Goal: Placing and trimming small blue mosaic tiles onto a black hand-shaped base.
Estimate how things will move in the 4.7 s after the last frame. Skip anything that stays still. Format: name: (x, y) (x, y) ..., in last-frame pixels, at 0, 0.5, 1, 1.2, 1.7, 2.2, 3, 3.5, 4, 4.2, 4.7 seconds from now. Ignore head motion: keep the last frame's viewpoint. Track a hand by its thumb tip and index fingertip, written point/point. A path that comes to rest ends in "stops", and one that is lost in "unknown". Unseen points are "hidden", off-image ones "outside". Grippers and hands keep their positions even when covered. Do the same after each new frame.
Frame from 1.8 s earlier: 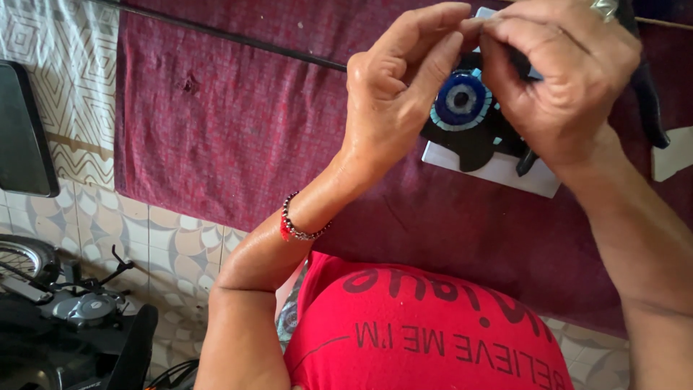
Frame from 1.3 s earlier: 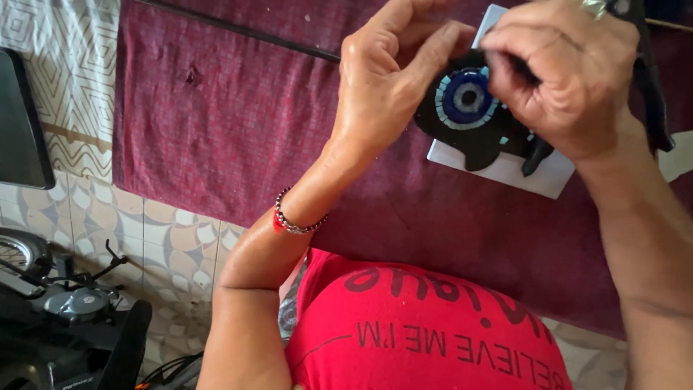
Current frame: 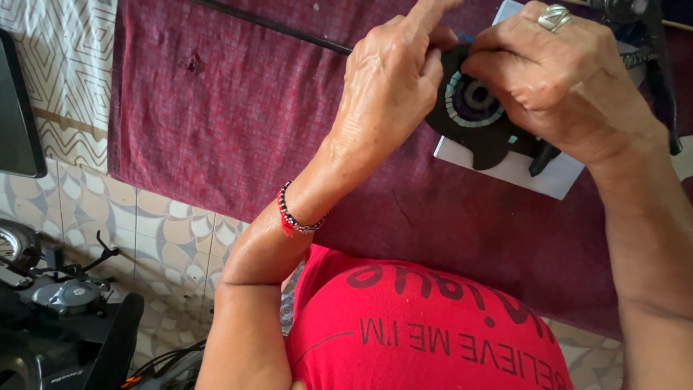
left hand: (426, 61)/(459, 0) (429, 62)/(467, 1) (432, 71)/outside (432, 70)/outside (418, 68)/(451, 16) (423, 65)/(471, 5) (412, 81)/outside (414, 79)/outside (416, 81)/outside stops
right hand: (477, 50)/(468, 63) (471, 66)/(472, 75) (490, 67)/(469, 69) (487, 65)/(471, 75) (485, 63)/(465, 68) (481, 53)/(468, 76) (499, 47)/(476, 62) (505, 44)/(483, 59) (509, 50)/(477, 64) (507, 45)/(477, 64) (567, 38)/(521, 50)

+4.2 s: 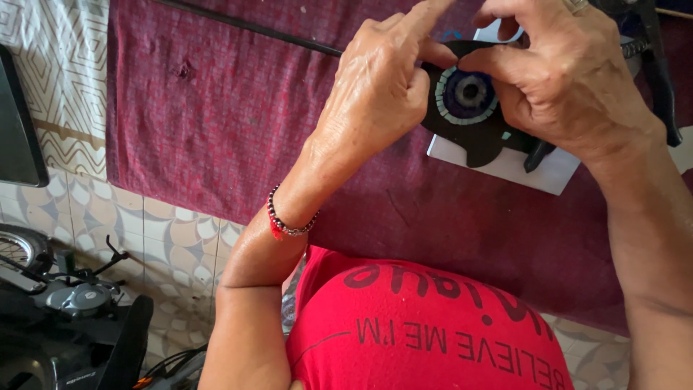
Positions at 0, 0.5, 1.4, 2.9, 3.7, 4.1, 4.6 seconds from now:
left hand: (407, 80)/outside (402, 81)/outside (494, 53)/(496, 23) (447, 40)/(510, 22) (527, 100)/(546, 74) (532, 123)/(556, 121) (540, 119)/(542, 111)
right hand: (493, 41)/(463, 61) (553, 32)/(508, 46) (535, 99)/(536, 102) (529, 129)/(543, 127) (532, 115)/(538, 120) (559, 114)/(555, 112) (578, 110)/(555, 113)

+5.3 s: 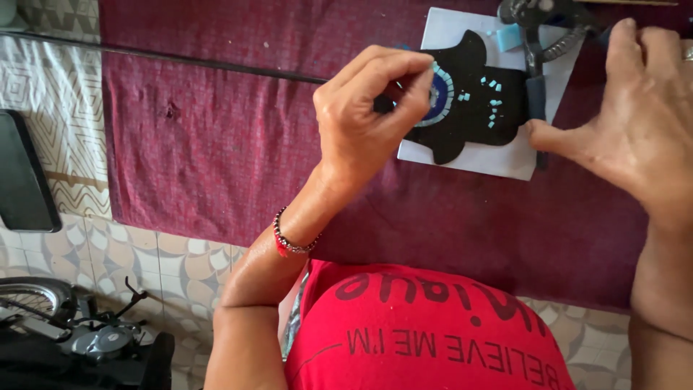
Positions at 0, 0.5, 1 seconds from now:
small light blue mosaic tile: (434, 63) (417, 51) (446, 75)
left hand: (423, 66)/(428, 66) (409, 58)/(413, 57) (434, 79)/(439, 80)
right hand: (530, 130)/(632, 29) (514, 130)/(646, 27) (526, 130)/(643, 17)

